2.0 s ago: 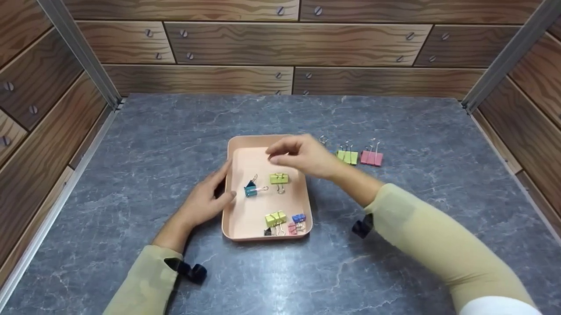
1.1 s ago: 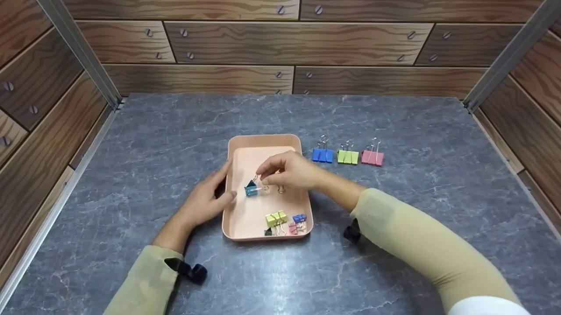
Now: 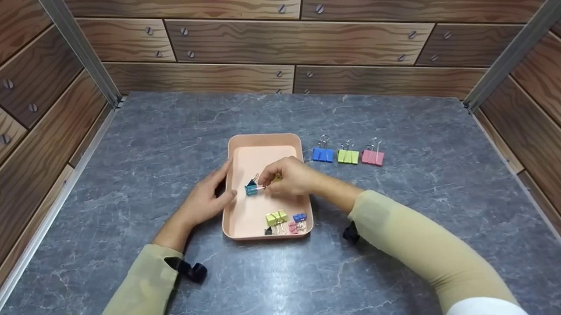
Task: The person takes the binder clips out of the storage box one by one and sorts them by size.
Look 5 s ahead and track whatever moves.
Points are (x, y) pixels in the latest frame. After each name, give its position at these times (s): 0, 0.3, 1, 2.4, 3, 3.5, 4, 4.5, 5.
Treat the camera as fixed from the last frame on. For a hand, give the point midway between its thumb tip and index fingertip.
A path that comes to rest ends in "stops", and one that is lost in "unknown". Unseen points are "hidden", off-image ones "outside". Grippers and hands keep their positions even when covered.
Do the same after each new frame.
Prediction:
medium teal binder clip: (252, 188) (252, 188) (258, 179) (323, 165) (328, 175) stops
right hand: (272, 193) (272, 192) (269, 171) (329, 155) (332, 164) stops

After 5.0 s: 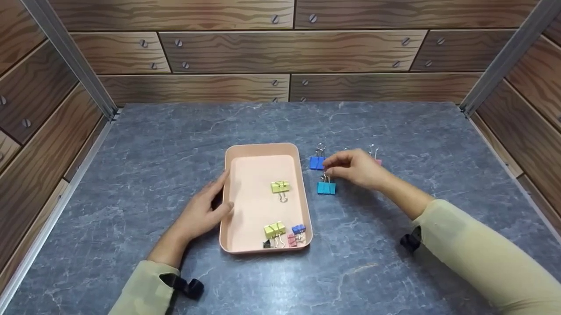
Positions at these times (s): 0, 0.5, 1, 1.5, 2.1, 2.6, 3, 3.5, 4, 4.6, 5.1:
right hand: (332, 173) (334, 163) (314, 168) (299, 179) (293, 186) (291, 189) (287, 191) (286, 196) (285, 190) (284, 186) (286, 179)

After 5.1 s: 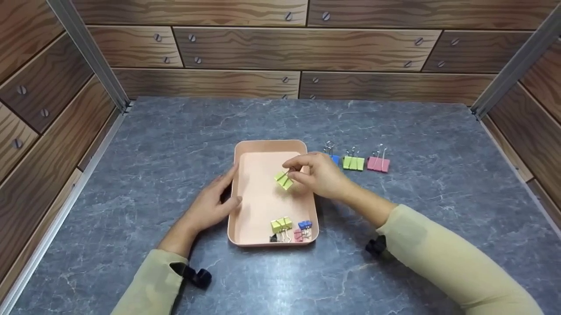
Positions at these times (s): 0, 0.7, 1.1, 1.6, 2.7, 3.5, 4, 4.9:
medium yellow-green binder clip: (284, 181) (305, 162) (331, 156) (351, 160) (360, 182) (359, 187) stops
right hand: (294, 176) (317, 158) (341, 148) (362, 154) (366, 174) (364, 180) stops

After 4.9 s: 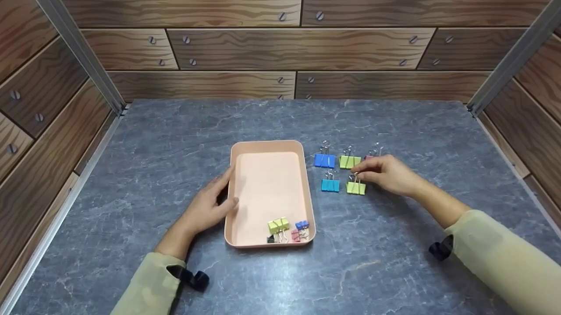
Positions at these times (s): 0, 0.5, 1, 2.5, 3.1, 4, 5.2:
medium yellow-green binder clip: (279, 225) (279, 225) (279, 225) (279, 225) (277, 226) (277, 219) (277, 208)
right hand: (359, 179) (364, 175) (368, 165) (289, 216) (286, 230) (283, 227) (282, 213)

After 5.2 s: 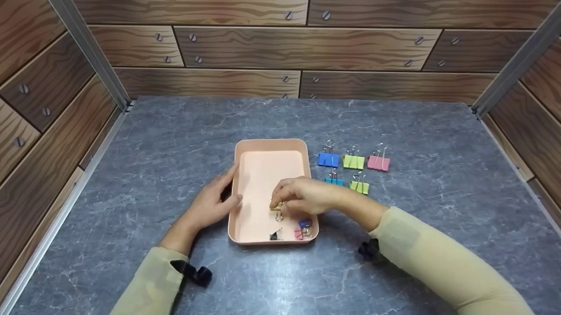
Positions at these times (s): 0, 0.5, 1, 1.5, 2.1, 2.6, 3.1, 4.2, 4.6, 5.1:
medium yellow-green binder clip: (280, 207) (280, 200) (281, 199) (282, 206) (309, 186) (353, 175) (378, 176) (386, 189) stops
right hand: (285, 211) (285, 207) (286, 207) (287, 201) (317, 181) (361, 171) (384, 170) (392, 182) stops

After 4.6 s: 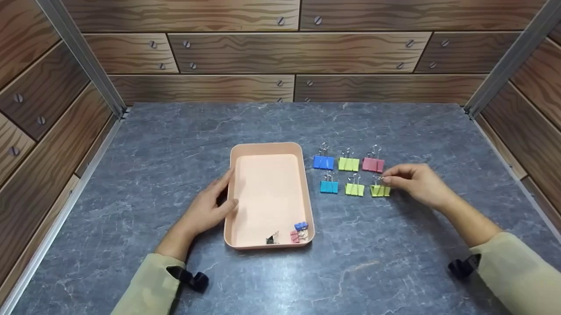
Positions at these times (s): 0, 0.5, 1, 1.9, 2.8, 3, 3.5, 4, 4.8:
small dark teal binder clip: (270, 240) (270, 240) (270, 240) (270, 240) (270, 240) (270, 240) (269, 232) (268, 225) (269, 225)
right hand: (387, 183) (387, 182) (389, 180) (337, 178) (278, 231) (274, 237) (271, 230) (275, 231) (279, 230)

